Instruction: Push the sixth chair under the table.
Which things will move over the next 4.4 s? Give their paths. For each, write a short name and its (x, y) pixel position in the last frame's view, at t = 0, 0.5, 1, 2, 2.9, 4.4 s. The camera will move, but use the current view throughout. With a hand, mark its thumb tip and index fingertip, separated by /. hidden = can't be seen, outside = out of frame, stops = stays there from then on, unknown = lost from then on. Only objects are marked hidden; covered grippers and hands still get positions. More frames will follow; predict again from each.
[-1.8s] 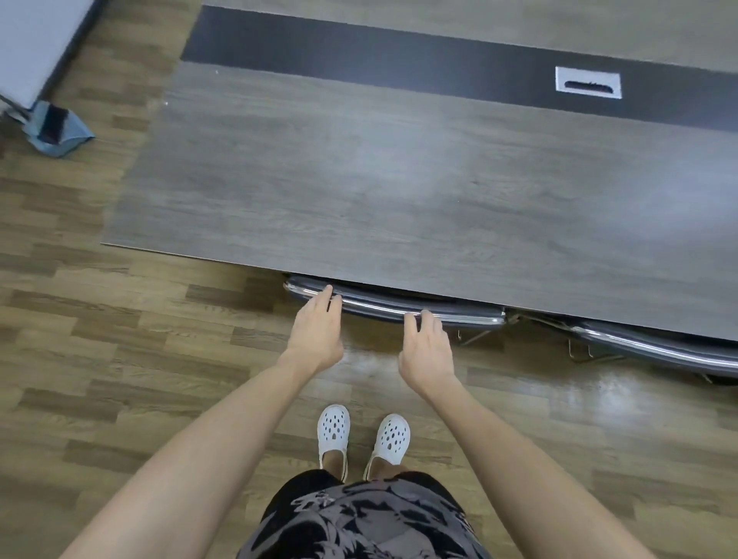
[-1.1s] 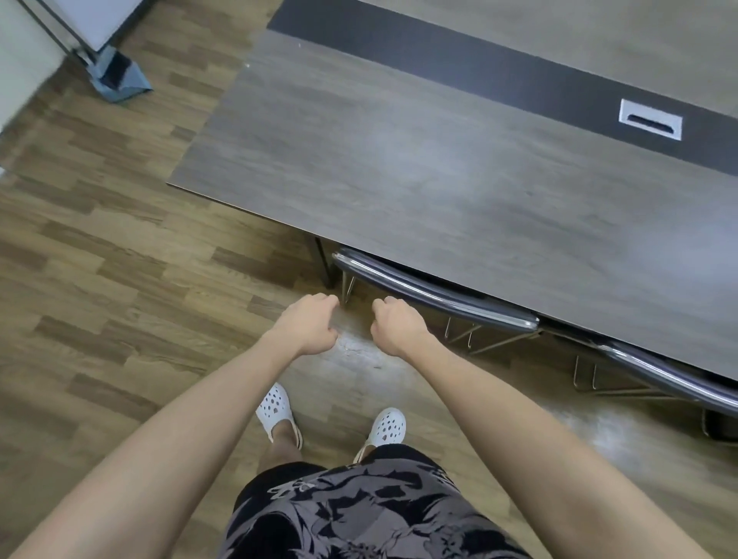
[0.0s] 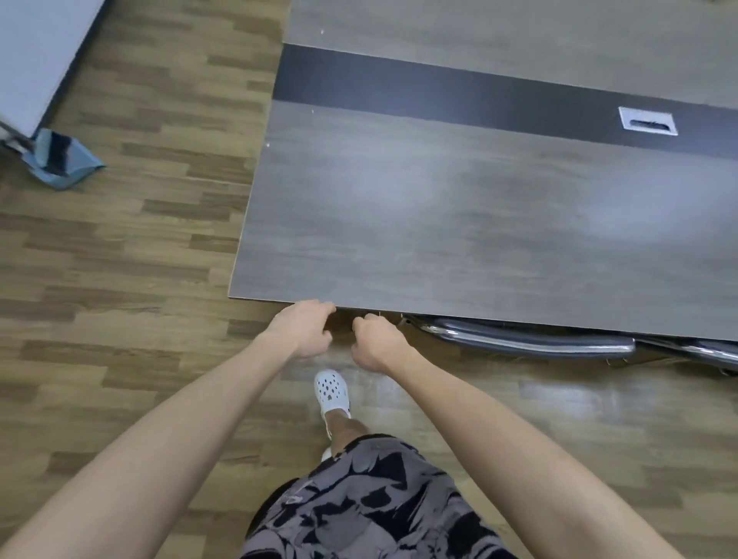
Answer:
left hand: (326, 329)/(331, 308) (298, 290)/(302, 277) (277, 258)/(289, 248) (222, 223)/(245, 226) (170, 131)/(203, 138) (218, 34)/(236, 41)
right hand: (360, 341)/(362, 330) (337, 297)/(335, 296) (298, 278)/(307, 279) (247, 269)/(253, 270) (185, 192)/(195, 198) (233, 67)/(242, 81)

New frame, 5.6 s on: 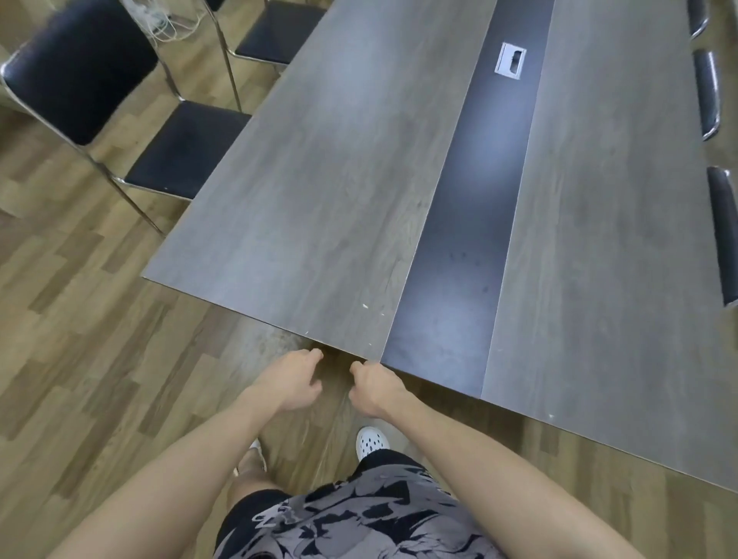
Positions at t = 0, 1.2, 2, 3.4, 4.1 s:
left hand: (320, 376)/(319, 352) (187, 325)/(198, 308) (95, 269)/(117, 261) (64, 167)/(93, 167) (35, 129)/(65, 136)
right hand: (360, 385)/(360, 376) (235, 337)/(245, 328) (150, 297)/(164, 296) (92, 199)/(112, 203) (36, 158)/(55, 165)

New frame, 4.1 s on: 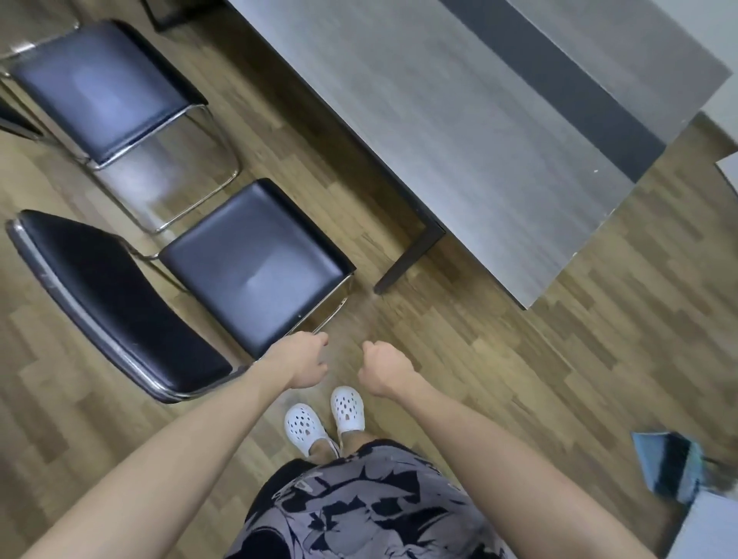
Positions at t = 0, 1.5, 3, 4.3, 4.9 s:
black padded chair with chrome frame: (208, 286) (208, 286) (208, 286) (221, 277) (222, 277)
left hand: (322, 359)/(322, 340) (174, 339)/(184, 328) (88, 263)/(112, 262) (59, 297)/(78, 278) (59, 292)/(79, 276)
right hand: (369, 365)/(370, 355) (201, 355)/(216, 350) (124, 320)/(142, 311) (131, 383)/(149, 351) (136, 377)/(160, 339)

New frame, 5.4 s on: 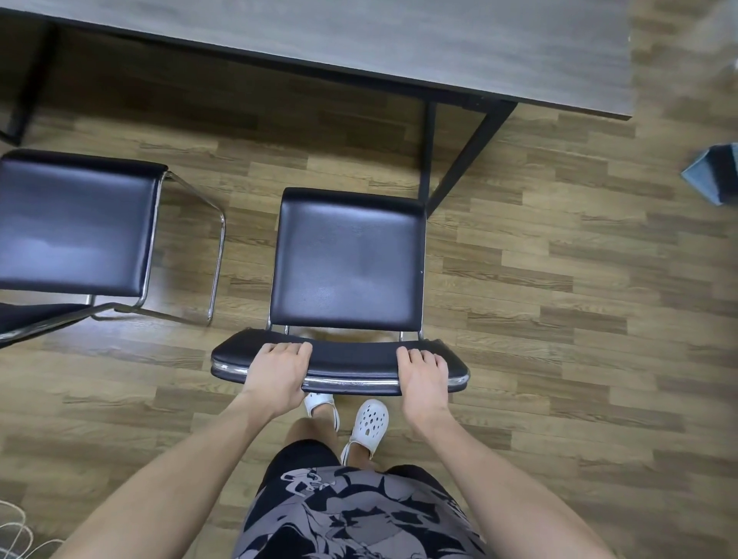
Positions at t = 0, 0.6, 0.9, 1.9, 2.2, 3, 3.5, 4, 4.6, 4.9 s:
black padded chair with chrome frame: (347, 292) (342, 264) (341, 247) (341, 215) (343, 206) (348, 174) (352, 153) (357, 143) (358, 128) (356, 123)
left hand: (292, 390)/(295, 368) (295, 340)/(293, 314) (293, 315)/(294, 285) (294, 269)/(294, 243) (299, 261)/(296, 233) (299, 215)/(309, 149) (306, 179)/(313, 114) (312, 156)/(318, 87) (315, 123)/(325, 53) (318, 112)/(325, 39)
right hand: (416, 396)/(402, 358) (408, 359)/(394, 325) (402, 335)/(390, 300) (400, 288)/(388, 258) (400, 281)/(392, 225) (414, 227)/(397, 166) (419, 190)/(405, 129) (423, 158)/(411, 100) (425, 129)/(413, 69) (424, 117)/(412, 58)

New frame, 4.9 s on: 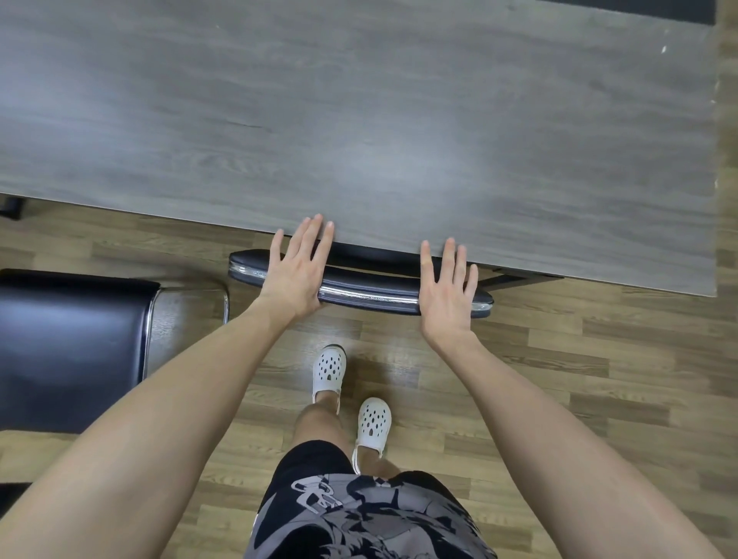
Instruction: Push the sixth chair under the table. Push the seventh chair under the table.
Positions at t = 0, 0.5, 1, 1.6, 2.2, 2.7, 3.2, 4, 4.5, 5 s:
black padded chair with chrome frame: (363, 280) (362, 272) (364, 272) (374, 243) stops
left hand: (316, 299)/(323, 222) (320, 280)/(323, 200) (320, 279)/(322, 201) (332, 307)/(316, 234) (298, 431)/(292, 403) (195, 512)/(191, 487) outside/(64, 552) outside outside outside
right hand: (446, 304)/(432, 240) (443, 282)/(429, 218) (439, 285)/(428, 220) (411, 317)/(416, 258) (360, 427)/(359, 397) (270, 490)/(273, 461) outside/(151, 529) (64, 516)/(76, 487) (9, 519)/(28, 489) outside

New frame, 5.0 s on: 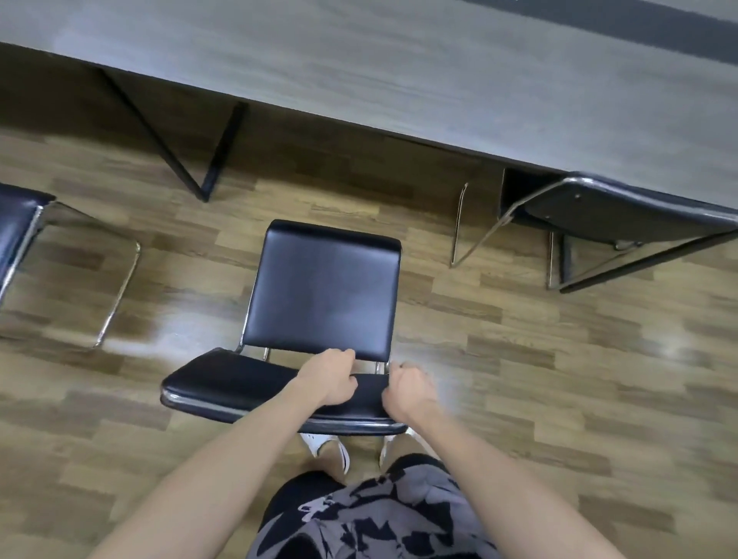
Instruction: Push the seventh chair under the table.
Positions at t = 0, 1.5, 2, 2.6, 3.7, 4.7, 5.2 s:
black padded chair with chrome frame: (314, 323) (326, 321) (326, 320) (323, 320) (326, 295) (333, 273) (333, 264)
left hand: (349, 373)/(345, 365) (223, 418)/(245, 380) (220, 423)/(230, 394) (216, 421)/(226, 393) (223, 356)/(236, 334) (230, 321)/(247, 281) (239, 299)/(252, 253)
right hand: (394, 386)/(396, 374) (337, 426)/(341, 390) (342, 441)/(342, 414) (347, 435)/(342, 412) (344, 384)/(344, 362) (350, 342)/(352, 310) (350, 325)/(358, 282)

